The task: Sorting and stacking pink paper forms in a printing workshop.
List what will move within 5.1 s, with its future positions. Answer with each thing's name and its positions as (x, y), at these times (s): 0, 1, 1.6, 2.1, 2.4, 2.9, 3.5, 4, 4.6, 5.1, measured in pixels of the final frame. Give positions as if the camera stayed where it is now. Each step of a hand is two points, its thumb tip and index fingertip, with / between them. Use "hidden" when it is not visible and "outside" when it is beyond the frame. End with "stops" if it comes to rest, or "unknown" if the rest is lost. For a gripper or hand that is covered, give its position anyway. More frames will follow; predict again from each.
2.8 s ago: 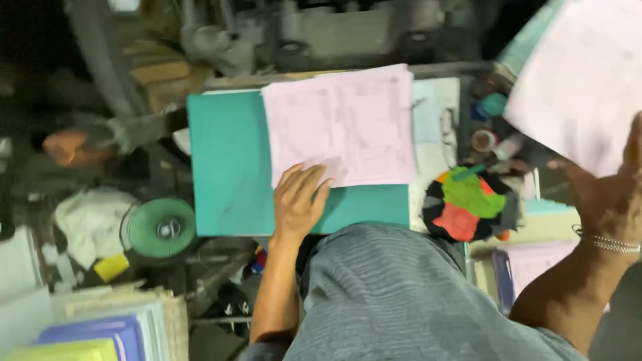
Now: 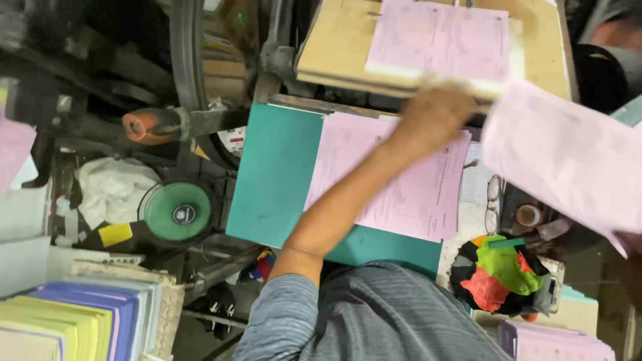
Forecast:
pink printed form: hidden hidden hidden (445, 47) (414, 103) (385, 163) (385, 163) (385, 163) (385, 163) hidden
pink printed form: hidden hidden outside (544, 108) (454, 54) (426, 29) hidden hidden (406, 91) (375, 142)
pink printed form: hidden hidden hidden hidden hidden hidden outside (636, 194) (453, 57) (431, 18)
left hand: (461, 132)/(467, 110) (345, 187)/(326, 155) (355, 181)/(341, 145) (417, 105)/(410, 61) (365, 118)/(367, 108) (342, 209)/(335, 192) (369, 208)/(357, 178) (563, 222)/(587, 196) (354, 116)/(358, 106) (340, 210)/(327, 187)

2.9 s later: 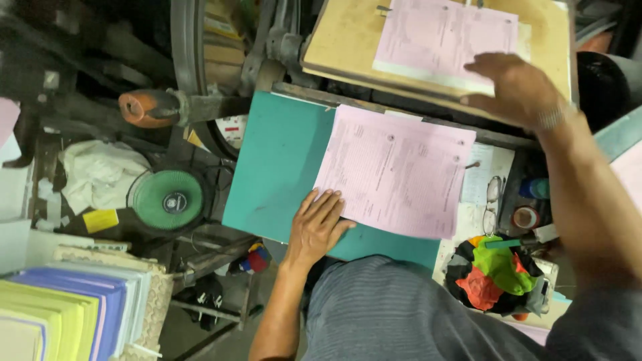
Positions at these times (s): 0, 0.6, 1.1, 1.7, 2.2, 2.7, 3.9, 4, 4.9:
pink printed form: (446, 42) hidden hidden (422, 106) (391, 165) (498, 180) (423, 195) (423, 195) hidden
pink printed form: hidden outside outside (466, 62) (446, 22) hidden (404, 144) (397, 163) (438, 180)
pink printed form: hidden hidden hidden hidden hidden outside (455, 42) (453, 37) hidden
left hand: (349, 220)/(341, 202) (377, 219)/(364, 189) (577, 242)/(605, 217) (361, 121)/(365, 111) (347, 220)/(334, 197) (425, 206)/(427, 186) (335, 176)/(340, 160) (325, 193)/(333, 179) (470, 212)/(477, 190)
right hand: (469, 101)/(472, 69) (635, 235)/outside (613, 248)/(604, 245) (525, 106)/(520, 106) (482, 95)/(486, 62) (626, 250)/(641, 234) (508, 76)/(504, 71) (500, 77)/(496, 64) (595, 256)/(629, 238)

